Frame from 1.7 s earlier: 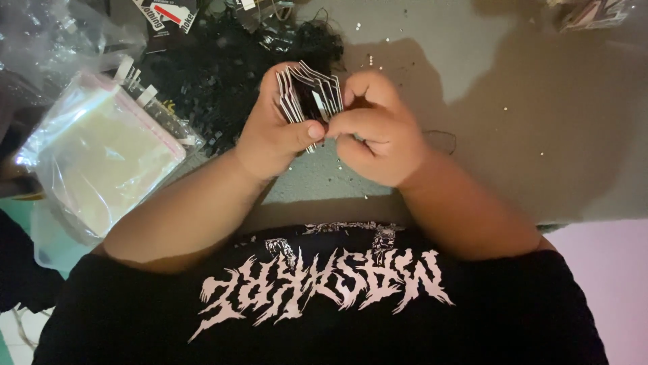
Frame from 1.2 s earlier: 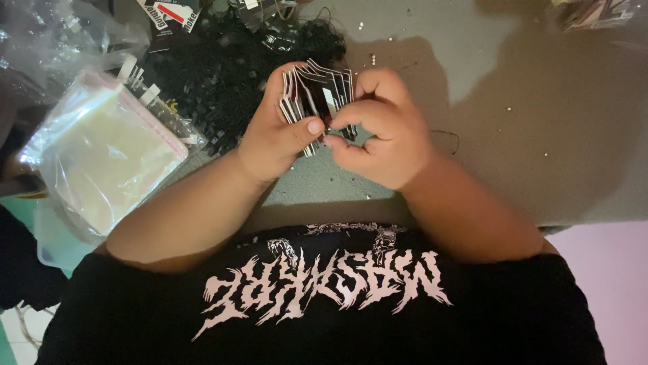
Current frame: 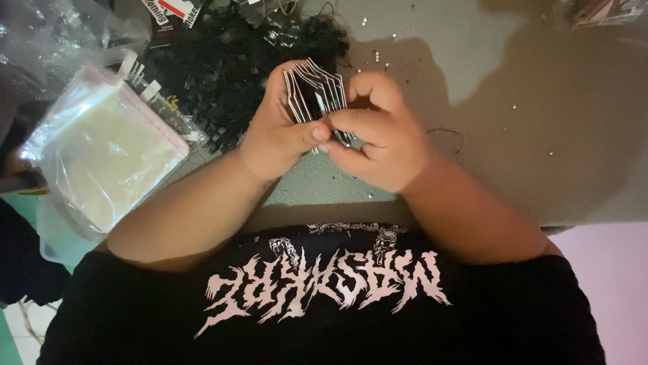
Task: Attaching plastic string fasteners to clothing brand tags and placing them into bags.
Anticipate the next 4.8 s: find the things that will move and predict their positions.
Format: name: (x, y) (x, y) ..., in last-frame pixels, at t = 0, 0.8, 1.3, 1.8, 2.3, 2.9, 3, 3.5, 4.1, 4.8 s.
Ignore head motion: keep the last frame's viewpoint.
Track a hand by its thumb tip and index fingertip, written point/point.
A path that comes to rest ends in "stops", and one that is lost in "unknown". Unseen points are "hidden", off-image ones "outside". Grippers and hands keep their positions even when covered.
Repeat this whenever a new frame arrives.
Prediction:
stack of black and white clothing tags: (317, 99) (315, 97) (319, 102) (380, 89) (350, 135) (416, 61) (375, 79) (352, 132) (331, 98) (382, 77)
left hand: (327, 129)/(314, 69) (325, 138)/(310, 70) (302, 137)/(315, 76) (351, 148)/(351, 132) (352, 184)/(343, 73) (329, 116)/(333, 106) (337, 121)/(331, 112) (345, 142)/(352, 132) (314, 98)/(308, 92) (235, 130)/(205, 98)
right hand: (324, 137)/(329, 124) (343, 127)/(337, 134) (326, 139)/(334, 81) (382, 103)/(388, 108) (363, 145)/(345, 120) (422, 79)/(434, 59) (387, 93)/(380, 72) (353, 142)/(345, 138) (331, 148)/(328, 102) (361, 79)/(373, 51)

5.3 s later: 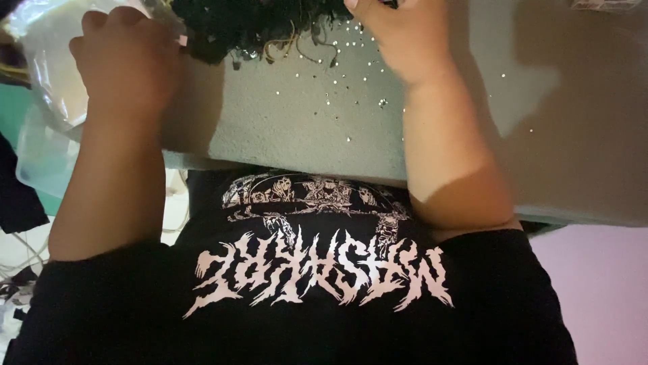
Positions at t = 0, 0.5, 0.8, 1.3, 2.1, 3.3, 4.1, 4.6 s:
left hand: (162, 49)/(158, 39) (162, 66)/(162, 24) (121, 58)/(133, 33) (119, 49)/(151, 43) (119, 33)/(141, 42) (177, 50)/(154, 40) (113, 42)/(148, 43) (117, 34)/(112, 1)

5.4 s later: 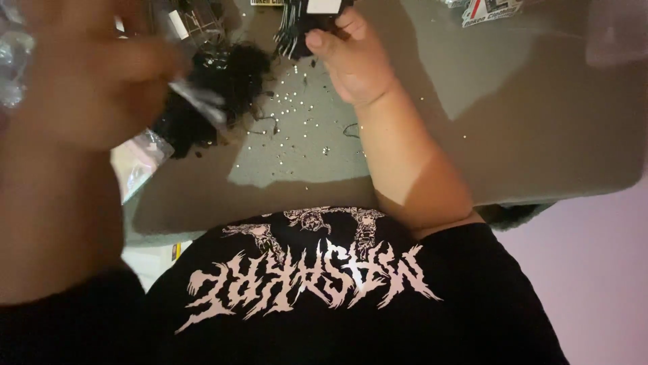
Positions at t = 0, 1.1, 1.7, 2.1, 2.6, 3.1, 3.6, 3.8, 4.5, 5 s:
stack of black and white clothing tags: (309, 20) (306, 18) (314, 21) (291, 55) (291, 66) (296, 56) (299, 37) (319, 16) (297, 35) (293, 50)
small clear plastic bag: (197, 91) (283, 93) (285, 92) (272, 94) (271, 92) (270, 75) (259, 47) (281, 34) (281, 43) (280, 47)
left hand: (152, 51)/(181, 65) (252, 61)/(246, 61) (237, 67)/(256, 71) (247, 63)/(254, 68) (262, 75)/(250, 39) (254, 55)/(254, 56) (142, 54)/outside (104, 19)/outside (285, 74)/(291, 43) (285, 61)/(290, 36)
right hand: (312, 39)/(310, 18) (311, 18)/outside (297, 45)/(301, 16) (296, 79)/(293, 50) (295, 91)/(291, 72) (299, 78)/(297, 57) (295, 67)/(300, 38) (310, 43)/(319, 21) (302, 59)/(323, 33) (299, 70)/(310, 53)

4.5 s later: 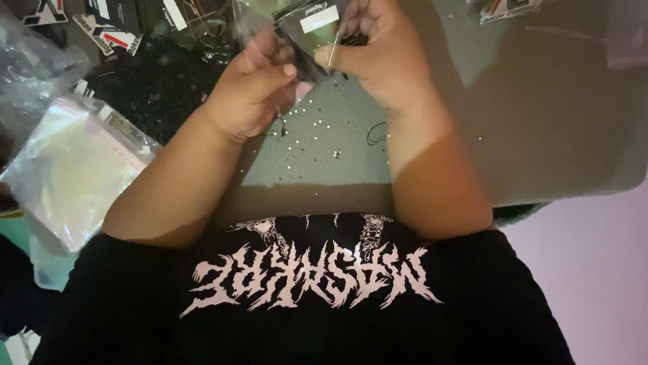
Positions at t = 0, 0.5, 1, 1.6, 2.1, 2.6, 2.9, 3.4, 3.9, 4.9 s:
stack of black and white clothing tags: (312, 30) (307, 46) (287, 32) (285, 37) (293, 36) (289, 46) (281, 41) (292, 32) stops
small clear plastic bag: (294, 39) (292, 43) (282, 37) (280, 40) (288, 41) (285, 43) (284, 39) (293, 25) (297, 30) (294, 34)
left hand: (298, 72)/(304, 39) (299, 58)/(302, 31) (277, 36)/(279, 21) (274, 37)/(281, 23) (275, 50)/(289, 22) (267, 43)/(296, 37) (230, 31)/(279, 12) (245, 31)/(285, 8) (280, 52)/(264, 18) (275, 36)/(275, 20)
right hand: (316, 56)/(341, 29) (311, 69)/(324, 51) (306, 59)/(321, 14) (328, 27)/(327, 25) (340, 28)/(345, 34) (329, 47)/(335, 30) (319, 54)/outside (319, 39)/(322, 21) (323, 51)/(319, 24) (313, 51)/(320, 26)

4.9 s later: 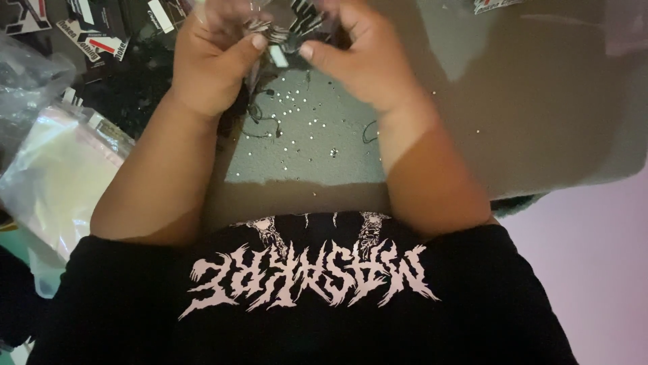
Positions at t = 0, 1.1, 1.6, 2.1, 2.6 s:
stack of black and white clothing tags: (286, 32) (279, 59) hidden hidden hidden
small clear plastic bag: (283, 30) (288, 57) hidden hidden hidden
left hand: (264, 33)/(263, 16) (266, 73)/(259, 24) (284, 142)/(264, 83) (234, 228)/(233, 193) (238, 213)/(228, 195)
right hand: (304, 48)/(310, 21) (304, 84)/(300, 50) (314, 100)/(299, 85) (329, 119)/(316, 109) (346, 133)/(327, 121)

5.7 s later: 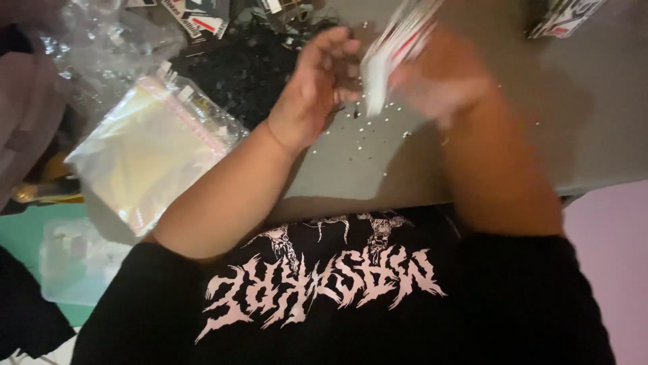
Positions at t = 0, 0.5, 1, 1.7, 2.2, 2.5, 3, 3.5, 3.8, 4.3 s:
stack of black and white clothing tags: (397, 53) (336, 95) (327, 84) (331, 86) (335, 82) (343, 89) stops
left hand: (314, 87)/(343, 37) (358, 135)/(349, 68) (348, 110)/(334, 70) (352, 109)/(341, 71) (352, 103)/(333, 67) (359, 123)/(339, 72) (355, 119)/(336, 72) (354, 124)/(338, 75) (355, 123)/(339, 75) (357, 120)/(338, 74)
right hand: (450, 90)/(400, 54) (342, 122)/(343, 108) (346, 122)/(349, 94) (348, 124)/(353, 110) (368, 93)/(368, 54) (369, 91)/(364, 73) (372, 82)/(368, 75) (358, 103)/(370, 79) (357, 105)/(369, 82) (364, 94)/(367, 84)

